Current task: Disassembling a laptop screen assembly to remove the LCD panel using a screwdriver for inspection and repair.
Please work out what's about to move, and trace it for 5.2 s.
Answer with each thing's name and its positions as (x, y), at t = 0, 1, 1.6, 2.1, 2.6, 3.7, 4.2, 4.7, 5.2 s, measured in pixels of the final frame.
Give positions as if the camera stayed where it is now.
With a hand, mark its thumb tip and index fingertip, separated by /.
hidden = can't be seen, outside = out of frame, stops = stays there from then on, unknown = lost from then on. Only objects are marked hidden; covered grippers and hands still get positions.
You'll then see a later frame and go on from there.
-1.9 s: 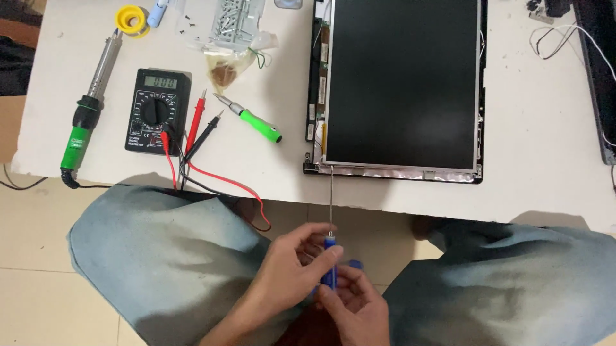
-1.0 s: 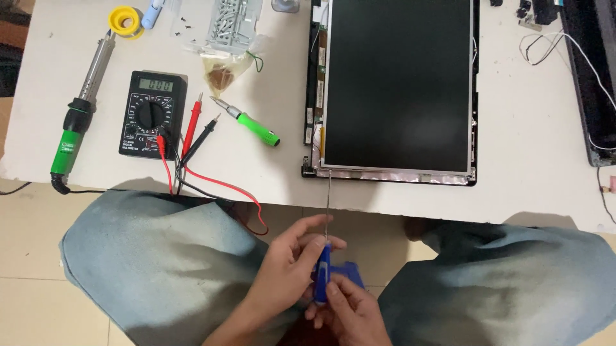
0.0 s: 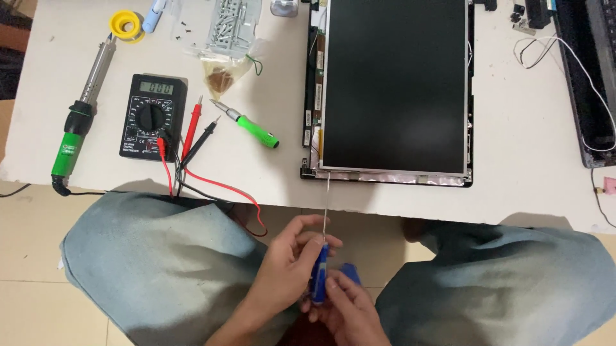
blue-handled screwdriver: (323, 250) (355, 256) (357, 251) (356, 250) (357, 251) (354, 246) (388, 263) (409, 264) (415, 272)
left hand: (320, 238)/(327, 225) (320, 186)/(326, 186) (329, 187)/(333, 178) (331, 188)/(338, 178) (332, 178)/(328, 176) outside (412, 165)/(422, 148) (427, 179)/(431, 166) (428, 176)/(432, 178)
right hand: (327, 280)/(312, 274) (348, 284)/(345, 278) (351, 279)/(349, 272) (352, 278)/(350, 271) (350, 277)/(349, 273) (348, 274)/(347, 268) (387, 288)/(384, 272) (408, 292)/(396, 272) (420, 305)/(402, 276)

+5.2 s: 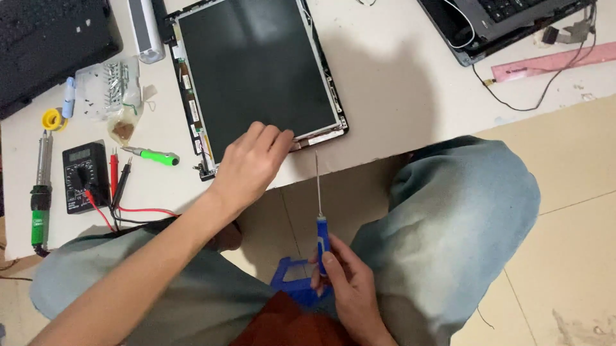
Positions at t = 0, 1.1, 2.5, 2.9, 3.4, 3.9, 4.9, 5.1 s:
blue-handled screwdriver: (322, 226) (313, 218) (318, 217) (315, 218) (312, 218) (314, 217) stops
left hand: (281, 138)/(284, 138) (295, 164)/(290, 155) (296, 163)/(284, 157) (288, 164)/(280, 154) (311, 220)/(314, 220) (307, 213)/(315, 211) (299, 203)/(307, 198) (302, 207)/(306, 199)
right hand: (326, 253)/(318, 234) (322, 246)/(321, 222) (329, 226)/(314, 224) (309, 235)/(319, 230) (321, 248)/(322, 227) (313, 252)/(320, 253) (329, 249)/(326, 249) (338, 241)/(326, 246)

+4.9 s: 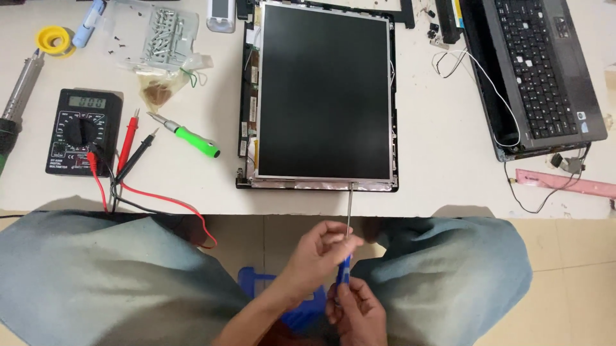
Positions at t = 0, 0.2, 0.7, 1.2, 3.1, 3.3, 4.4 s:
blue-handled screwdriver: (346, 254) (350, 252) (352, 256) (348, 254) (313, 267) (312, 267) (372, 255)
left hand: (354, 243)/(355, 236) (352, 245)/(355, 237) (357, 245)/(363, 224) (357, 242)/(364, 227) (227, 136)/(247, 110) (318, 178)/(317, 182) (337, 199)/(343, 186)
right hand: (341, 285)/(335, 282) (356, 280)/(338, 280) (340, 284)/(351, 283) (350, 285)/(338, 281) (318, 290)/(315, 280) (320, 290)/(317, 282) (379, 292)/(376, 274)

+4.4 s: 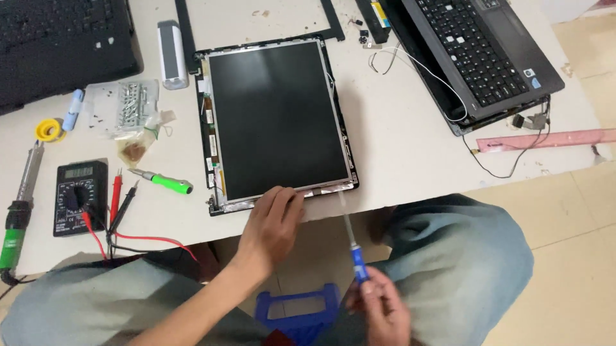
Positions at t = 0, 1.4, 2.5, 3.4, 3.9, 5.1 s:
blue-handled screwdriver: (356, 253) (380, 163) (416, 222) (358, 252) (356, 250) (363, 253)
left hand: (299, 206)/(300, 193) (296, 201)/(299, 185) (306, 199)/(302, 191) (346, 191)/(339, 192) (345, 192)/(340, 193) (361, 244)/(366, 231)
right hand: (367, 286)/(365, 270) (394, 160)/(395, 153) (442, 235)/(443, 237) (370, 268)/(350, 264) (351, 269)/(358, 266) (362, 284)/(362, 277)

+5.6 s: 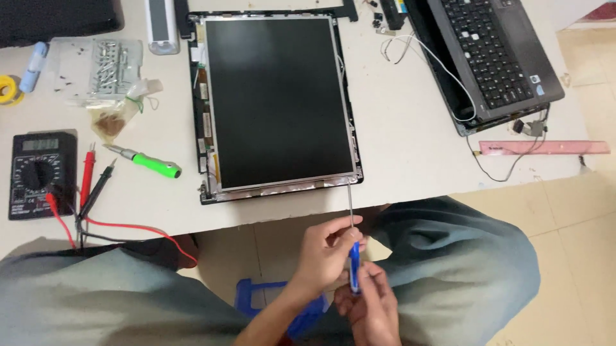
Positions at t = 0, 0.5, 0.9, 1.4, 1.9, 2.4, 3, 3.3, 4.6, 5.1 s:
left hand: (357, 230)/(362, 219) (362, 233)/(368, 218) (362, 231)/(367, 218) (358, 226)/(365, 212) (354, 225)/(365, 212) (361, 230)/(365, 233) (367, 238)/(368, 224) (368, 239)/(368, 222) (330, 200)/(337, 203) (48, 57)/(50, 46)
right hand: (363, 270)/(359, 271) (358, 268)/(363, 270) (369, 273)/(352, 272) (364, 270)/(346, 273) (369, 273)/(344, 267) (369, 274)/(363, 259) (377, 263)/(351, 264) (353, 275)/(361, 273) unknown

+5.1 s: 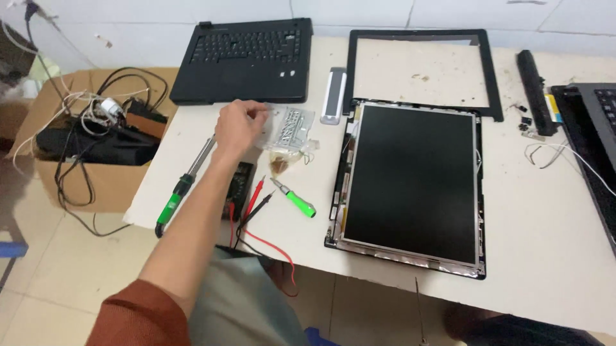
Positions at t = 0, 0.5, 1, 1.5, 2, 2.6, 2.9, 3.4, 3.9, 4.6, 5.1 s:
blue-handled screwdriver: hidden outside outside (556, 321) (590, 262) (563, 256) (563, 262) (568, 262) (578, 253) (544, 247) (515, 242)
LCD panel: (413, 180) (413, 180) (413, 180) (413, 180) (413, 180) (413, 180) (413, 180) (413, 180) (416, 172) (403, 90) (322, 74)
left hand: (262, 115)/(265, 109) (333, 164)/(336, 169) (381, 261)/(405, 253) (389, 263)/(403, 258) (392, 262)/(403, 252) (391, 261)/(403, 252) (392, 257)/(402, 248) (414, 256)/(419, 247) (404, 240)/(448, 216) (360, 170)/(384, 119) (301, 91)/(304, 73)

